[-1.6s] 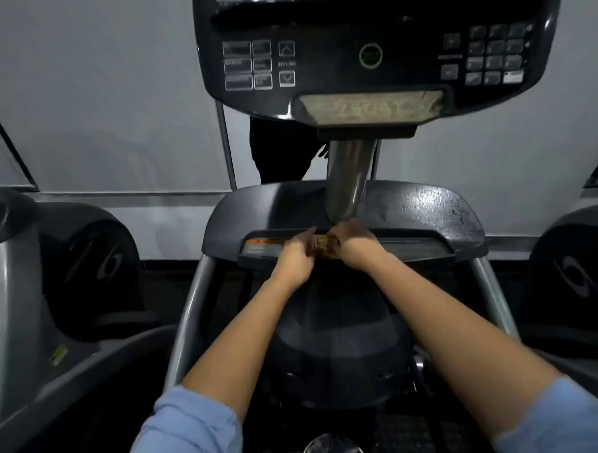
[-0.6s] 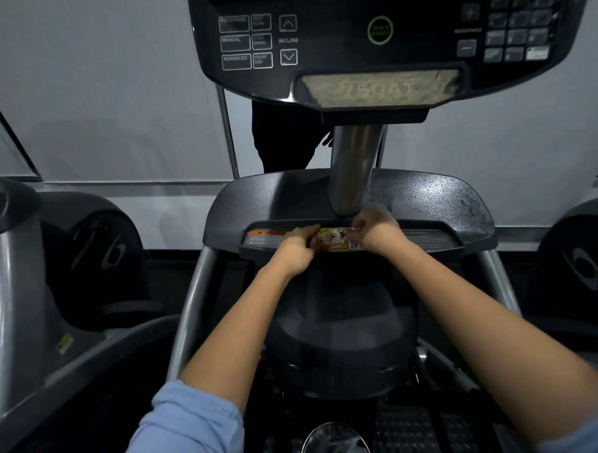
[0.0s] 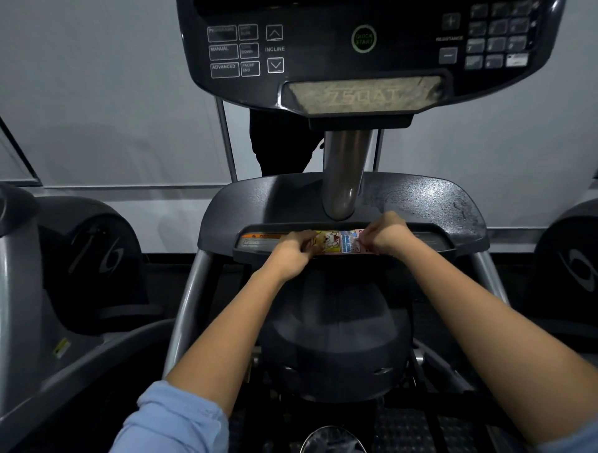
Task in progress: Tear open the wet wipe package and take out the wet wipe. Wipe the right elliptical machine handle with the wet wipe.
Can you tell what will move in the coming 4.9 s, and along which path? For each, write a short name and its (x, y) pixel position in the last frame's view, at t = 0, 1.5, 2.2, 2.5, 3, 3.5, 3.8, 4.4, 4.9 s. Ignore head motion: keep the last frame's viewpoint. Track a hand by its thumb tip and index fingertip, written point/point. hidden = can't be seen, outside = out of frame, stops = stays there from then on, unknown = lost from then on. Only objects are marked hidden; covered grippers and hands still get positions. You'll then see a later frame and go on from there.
white wet wipe: hidden hidden (323, 234) (323, 235) (323, 236) (334, 228) (338, 215) (358, 230) outside
left hand: (318, 247)/(317, 233) (354, 236)/(351, 235) (300, 229)/(307, 239) (300, 231)/(306, 237) (310, 238)/(319, 237) (338, 244)/(319, 233) (338, 245)/(325, 242) (355, 210)/(367, 223) outside
right hand: (359, 238)/(366, 242) (367, 239)/(370, 239) (364, 242)/(372, 234) (347, 232)/(343, 233) (339, 231)/(335, 237) (343, 211)/(336, 213) (360, 201)/(351, 192) (371, 202)/(373, 207) unknown

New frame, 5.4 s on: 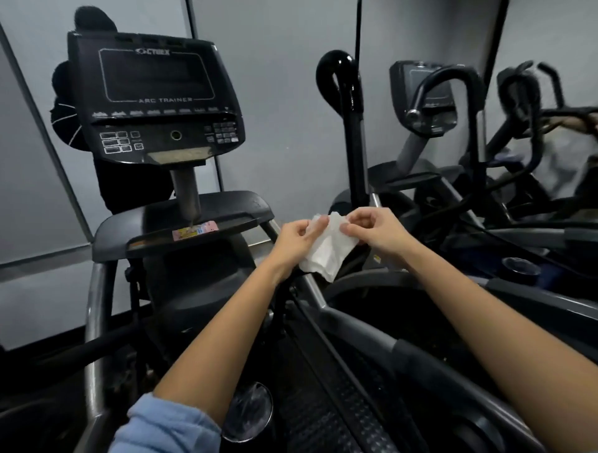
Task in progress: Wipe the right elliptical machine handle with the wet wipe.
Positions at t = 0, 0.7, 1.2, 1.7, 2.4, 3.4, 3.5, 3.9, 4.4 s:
white wet wipe: (329, 247) (420, 216) (424, 190) (348, 178) (343, 152) (350, 177) (348, 150) (353, 187) (356, 175)
left hand: (327, 217)/(327, 236) (404, 178)/(403, 183) (376, 196)/(339, 181) (365, 225)/(359, 218) (378, 223)/(372, 221) (381, 227)/(371, 222) (383, 227)/(374, 222) (321, 143)/(324, 146) (350, 79)/(339, 53)
right hand: (340, 227)/(341, 227) (429, 175)/(404, 195) (430, 171)/(431, 172) (356, 167)/(357, 148) (343, 141)/(354, 129) (343, 172)/(349, 170) (342, 142)/(345, 145) (348, 181)/(366, 154) (348, 181)/(370, 149)

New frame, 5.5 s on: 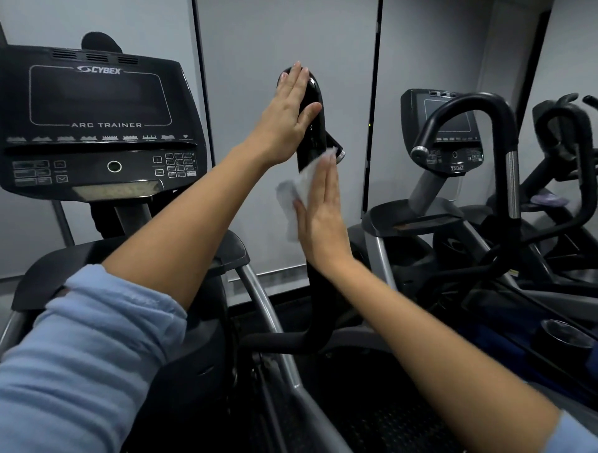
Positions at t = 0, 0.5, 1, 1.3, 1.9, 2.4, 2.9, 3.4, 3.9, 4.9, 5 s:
white wet wipe: (301, 191) (306, 215) (312, 225) (304, 182) (311, 236) (312, 279) (315, 230) (308, 226) (315, 325) (309, 231) (307, 200)
right hand: (293, 192)/(325, 157) (293, 200)/(319, 186) (299, 228)/(307, 223) (292, 183)/(316, 180) (294, 232)/(303, 231) (294, 263)/(309, 262) (314, 209)/(318, 230) (292, 217)/(300, 216) (298, 333)/(311, 320) (292, 219)/(310, 228) (291, 187)/(307, 198)

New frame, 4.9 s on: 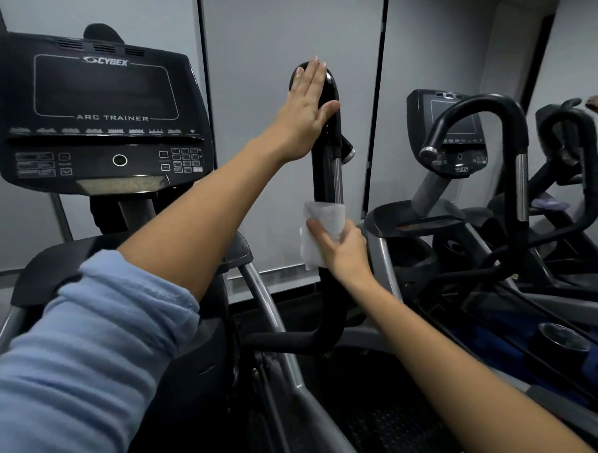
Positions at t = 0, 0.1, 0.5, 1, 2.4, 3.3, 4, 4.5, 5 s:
white wet wipe: (321, 231) (320, 199) (321, 208) (362, 168) (314, 76) (325, 116) (324, 122) (328, 74) (306, 75)
left hand: (332, 100)/(318, 65) (333, 101)/(318, 65) (333, 100)/(319, 64) (329, 138)/(294, 101) (350, 210)/(310, 176) (346, 173)/(320, 145) (347, 176)/(326, 151) (349, 173)/(321, 144) (348, 160)/(334, 155)
right hand: (306, 218)/(321, 228) (305, 185)/(320, 196) (306, 197)/(316, 205) (369, 141)/(350, 160) (338, 84)/(317, 80) (334, 134)/(312, 137) (327, 144)/(316, 134) (345, 70)/(328, 51) (312, 69)/(305, 68)

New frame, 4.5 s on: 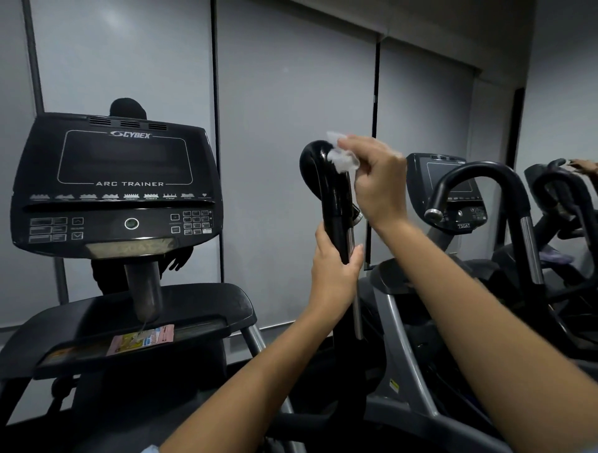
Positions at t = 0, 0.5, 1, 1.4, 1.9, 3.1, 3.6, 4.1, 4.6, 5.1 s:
white wet wipe: (342, 155) (318, 153) (324, 172) (323, 137) (309, 165) (313, 133) (334, 131) (283, 155) (294, 152) (302, 141)
left hand: (363, 243)/(334, 215) (362, 230)/(347, 225) (360, 231)/(345, 225) (363, 226)/(343, 220) (283, 159)/(285, 154) (297, 151)/(318, 138) (305, 153)/(328, 138) (273, 167)/(290, 152) (295, 172)/(310, 157) (297, 169)/(313, 147)
right hand: (358, 152)/(342, 136) (324, 148)/(317, 146) (344, 186)/(326, 179) (339, 135)/(323, 135) (329, 197)/(359, 160) (318, 232)/(329, 231) stops

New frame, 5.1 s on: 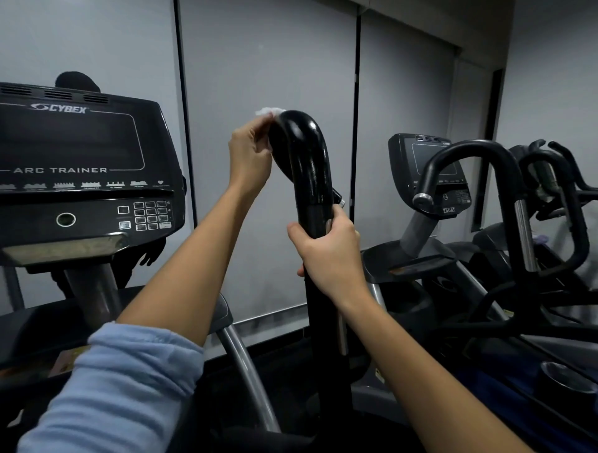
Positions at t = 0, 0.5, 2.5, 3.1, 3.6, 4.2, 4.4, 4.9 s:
white wet wipe: (270, 113) (291, 224) hidden hidden (341, 186) (334, 180) (343, 179) (328, 196)
left hand: (266, 148)/(285, 120) (279, 225)/(298, 220) (340, 202)/(322, 190) stops
right hand: (291, 221)/(308, 224) (312, 191)/(299, 214) (327, 212)/(308, 192) (307, 161)/(293, 168) (360, 217)/(342, 195) (354, 204)/(329, 194) (355, 193)/(345, 178) (342, 224)/(330, 211)

